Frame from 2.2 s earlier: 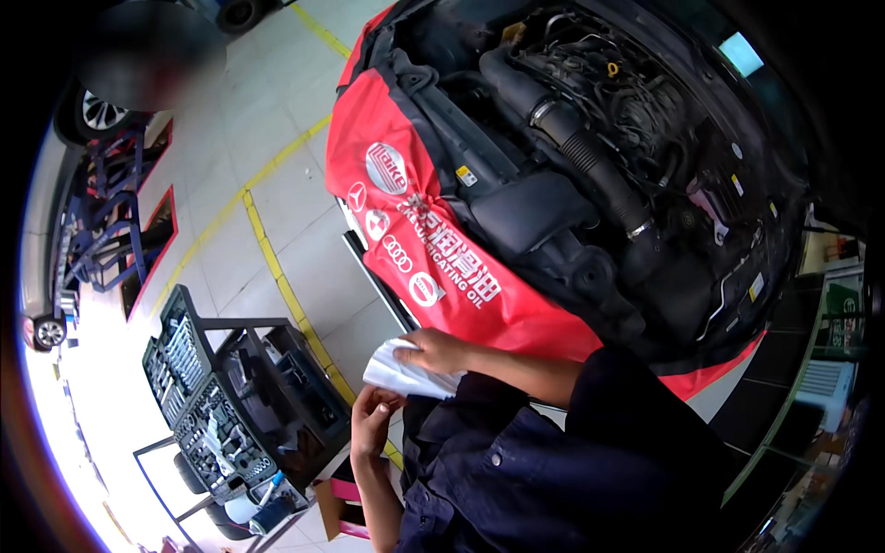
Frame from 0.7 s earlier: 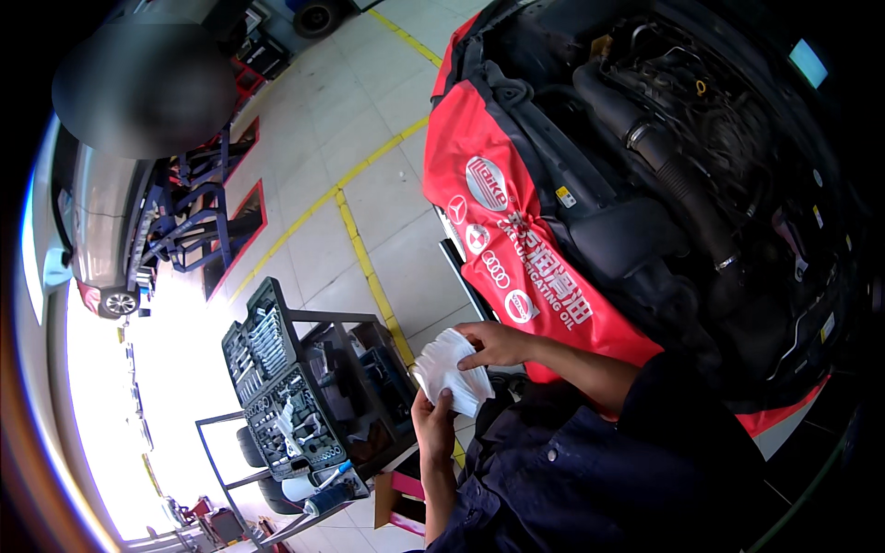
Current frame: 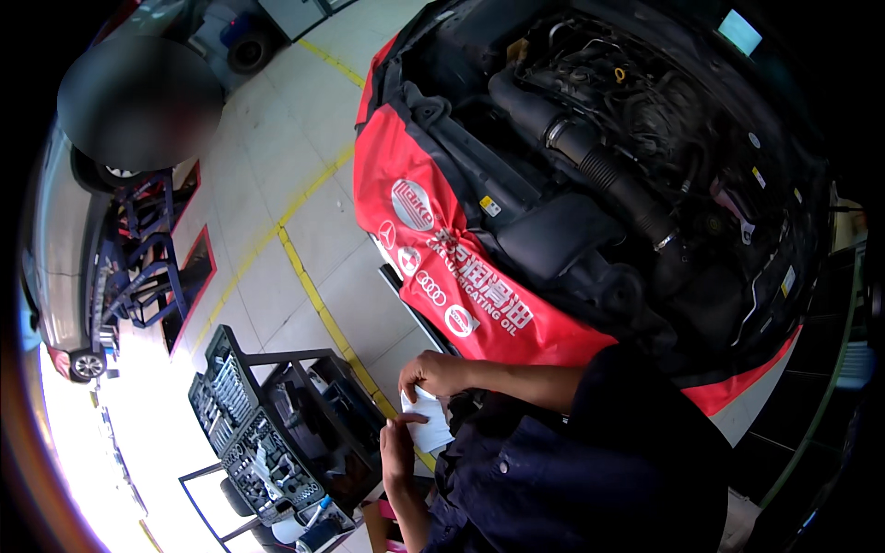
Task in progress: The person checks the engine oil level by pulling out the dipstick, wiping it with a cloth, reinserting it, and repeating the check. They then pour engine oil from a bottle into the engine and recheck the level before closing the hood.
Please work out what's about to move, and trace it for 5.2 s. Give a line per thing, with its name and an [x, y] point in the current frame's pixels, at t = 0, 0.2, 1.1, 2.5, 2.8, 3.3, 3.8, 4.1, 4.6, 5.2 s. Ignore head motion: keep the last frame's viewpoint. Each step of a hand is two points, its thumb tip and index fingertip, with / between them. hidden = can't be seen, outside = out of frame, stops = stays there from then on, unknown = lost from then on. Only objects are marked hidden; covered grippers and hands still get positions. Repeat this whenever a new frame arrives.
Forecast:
white paper wipe: [426, 419] [420, 416] [446, 253] [409, 328] [329, 339] [305, 401] [271, 469] [268, 521] [274, 531] outside
oil dipstick with yellow handle: [619, 75] [619, 75] [615, 71] hidden [248, 331] [236, 435] [310, 410] [323, 412] [333, 426] [340, 417]
left hand: [388, 418]/[420, 419] [377, 404]/[411, 405] [466, 266]/[453, 253] [406, 340]/[403, 334] [335, 357]/[331, 335] [307, 419]/[305, 403] [276, 478]/[276, 476] [275, 530]/[275, 529] [281, 543]/[282, 542] outside
right hand: [419, 387]/[414, 398] [412, 400]/[404, 405] [609, 69]/[615, 64] unknown

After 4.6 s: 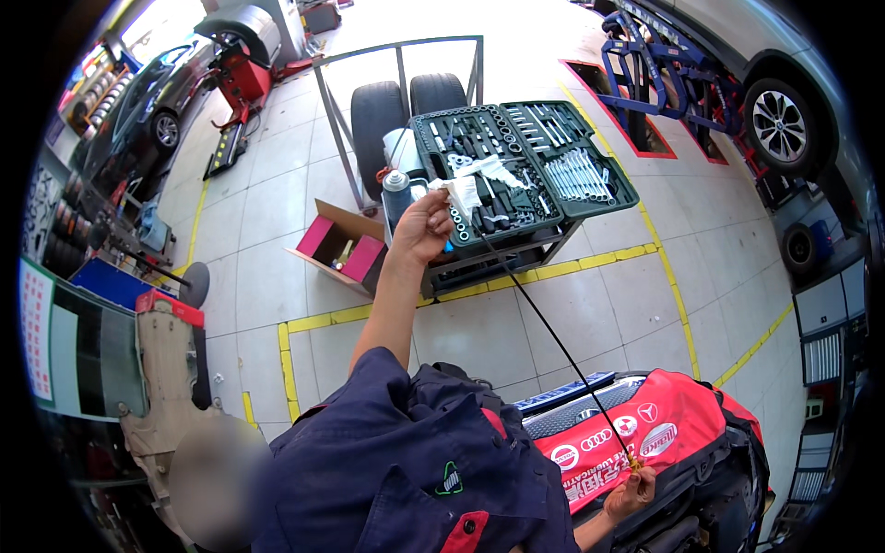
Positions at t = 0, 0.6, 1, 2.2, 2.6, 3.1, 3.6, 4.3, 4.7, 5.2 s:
white paper wipe: [460, 192] [403, 176] [510, 242] [489, 239] [568, 330] [487, 227] [514, 226] [537, 265] [583, 377] [491, 257]
oil dipstick with yellow handle: [545, 324] [532, 312] [685, 299] [622, 453] [548, 318] [538, 328] [546, 305] [548, 312] [575, 293] [538, 333]
left hand: [439, 190]/[441, 192] [391, 178]/[393, 176] [506, 241]/[495, 222] [474, 234]/[491, 234] [557, 327]/[567, 326] [481, 222]/[498, 226] [505, 221]/[521, 225] [531, 258]/[542, 263] [572, 364]/[579, 363] [484, 252]/[498, 251]
right hand: [639, 474]/[640, 474] [659, 486]/[656, 481] [646, 443]/[641, 439] [638, 451]/[635, 445] [603, 435]/[602, 424] [634, 447]/[633, 438] [605, 419]/[600, 414] [593, 415]/[588, 414] [589, 396]/[582, 387] [620, 439]/[616, 432]

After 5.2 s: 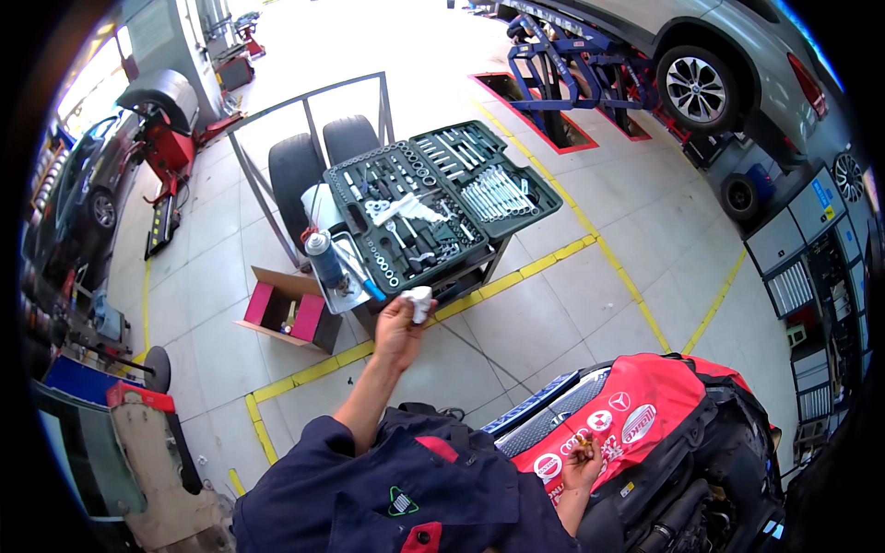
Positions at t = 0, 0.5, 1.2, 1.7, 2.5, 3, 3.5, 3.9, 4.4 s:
white paper wipe: [419, 303] [446, 304] [459, 329] [441, 329] hidden hidden hidden hidden hidden
oil dipstick with yellow handle: [487, 358] [515, 350] [515, 361] [543, 401] outside outside outside stops
left hand: [411, 300]/[424, 295] [439, 303]/[454, 299] [446, 322]/[462, 320] [429, 323]/[447, 325] [391, 385]/[395, 383] [400, 400]/[406, 400] [393, 401]/[397, 401] stops
right hand: [595, 437]/[590, 432] [615, 426]/[608, 419] [620, 438]/[616, 426] [675, 500]/[673, 498] outside outside outside stops

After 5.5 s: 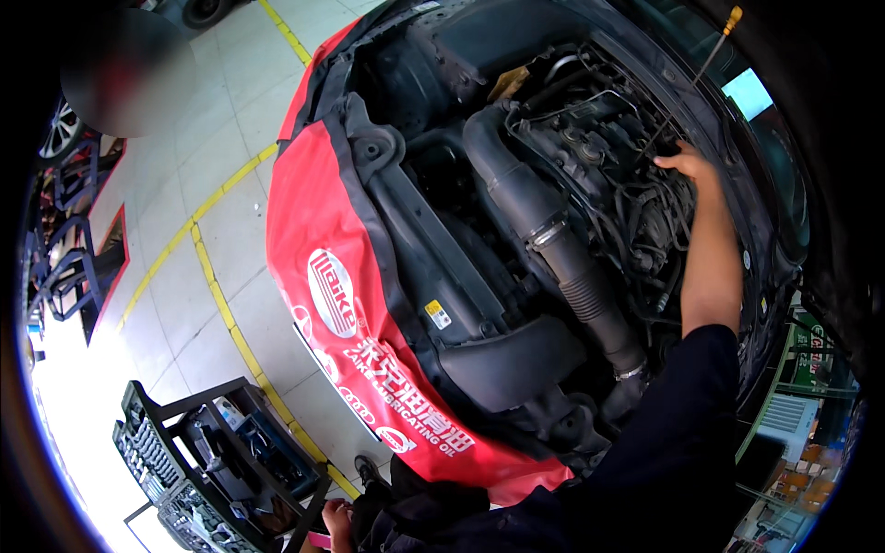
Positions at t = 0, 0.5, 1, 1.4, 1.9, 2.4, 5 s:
oil dipstick with yellow handle: [690, 86] [692, 91] [639, 151] [621, 163] [638, 127] hidden outside
left hand: [343, 504]/[343, 501] [348, 320]/[326, 299] [346, 321]/[327, 300] [328, 323]/[313, 307] [356, 325]/[330, 302] [314, 334]/[321, 314] outside
right hand: [656, 161]/[675, 141] [714, 5]/[739, 7] [646, 140]/[649, 140] [638, 156]/[637, 152] unknown

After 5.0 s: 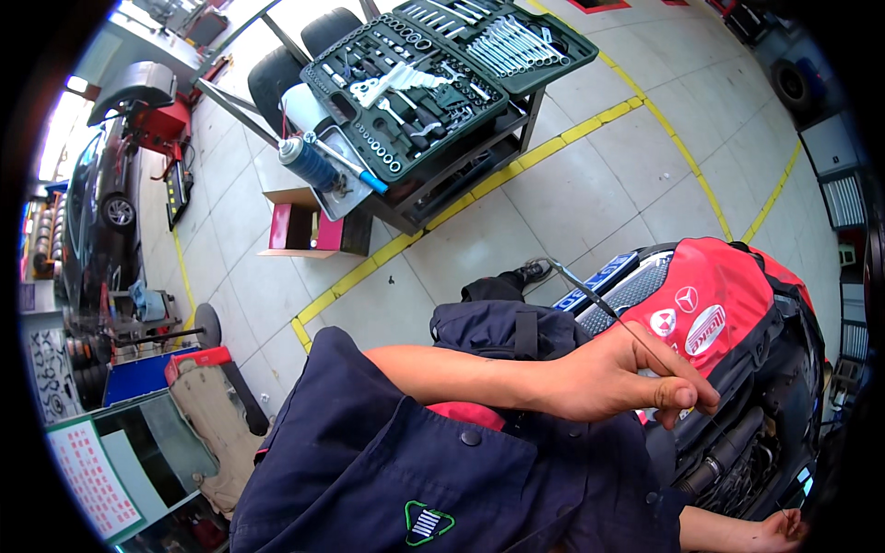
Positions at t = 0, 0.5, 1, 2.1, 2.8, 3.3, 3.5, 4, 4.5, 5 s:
white paper wipe: hidden hidden hidden hidden [597, 276] [611, 254] [585, 226] [456, 152] [521, 152] [558, 170]
oil dipstick with yellow handle: [666, 366] [670, 372] [668, 356] [675, 355] [626, 307] [617, 276] [616, 284] [622, 299] [672, 288] [653, 291]
left hand: [692, 396]/[709, 403] [686, 392]/[703, 396] [687, 374]/[700, 384] [690, 362]/[702, 373] [599, 245]/[613, 225] [614, 259]/[612, 210] [585, 228]/[577, 182] [450, 150]/[435, 123] [510, 143]/[526, 131] [551, 161]/[567, 149]

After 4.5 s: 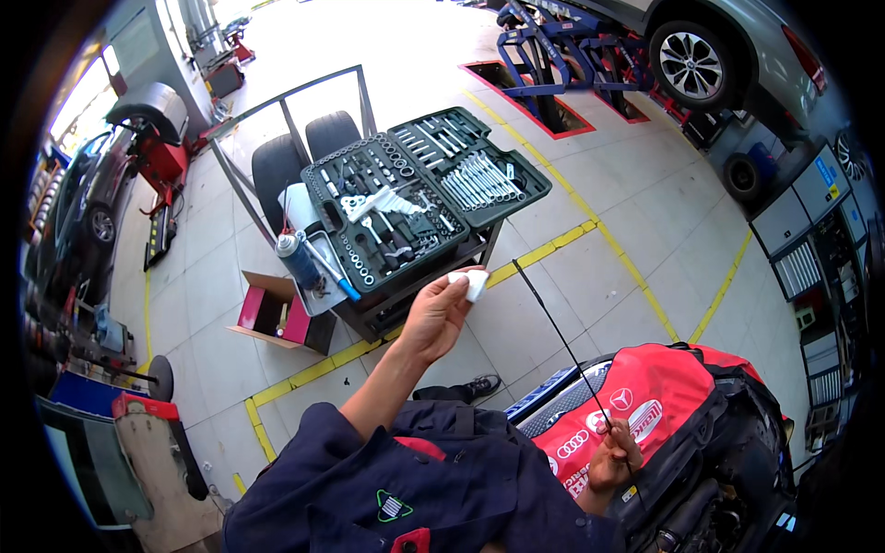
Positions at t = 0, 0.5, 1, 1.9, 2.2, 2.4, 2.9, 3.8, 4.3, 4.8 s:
white paper wipe: [470, 283] [492, 299] [476, 303] [483, 299] [428, 267] [386, 253] [365, 344] [374, 344] stops
oil dipstick with yellow handle: [586, 383] [569, 386] [558, 389] [562, 394] [567, 396] [644, 427] outside hidden hidden hidden
left hand: [462, 277]/[475, 268] [487, 293]/[502, 283] [481, 291]/[490, 289] [477, 294]/[488, 279] [417, 265]/[428, 252] [379, 252]/[390, 242] [370, 338]/[375, 341] [378, 335]/[378, 341] stops
right hand: [615, 456]/[615, 430] [604, 452]/[598, 425] [587, 449]/[580, 425] [604, 423]/[586, 412] [614, 423]/[595, 412] [667, 438]/[655, 423] outside outside outside outside

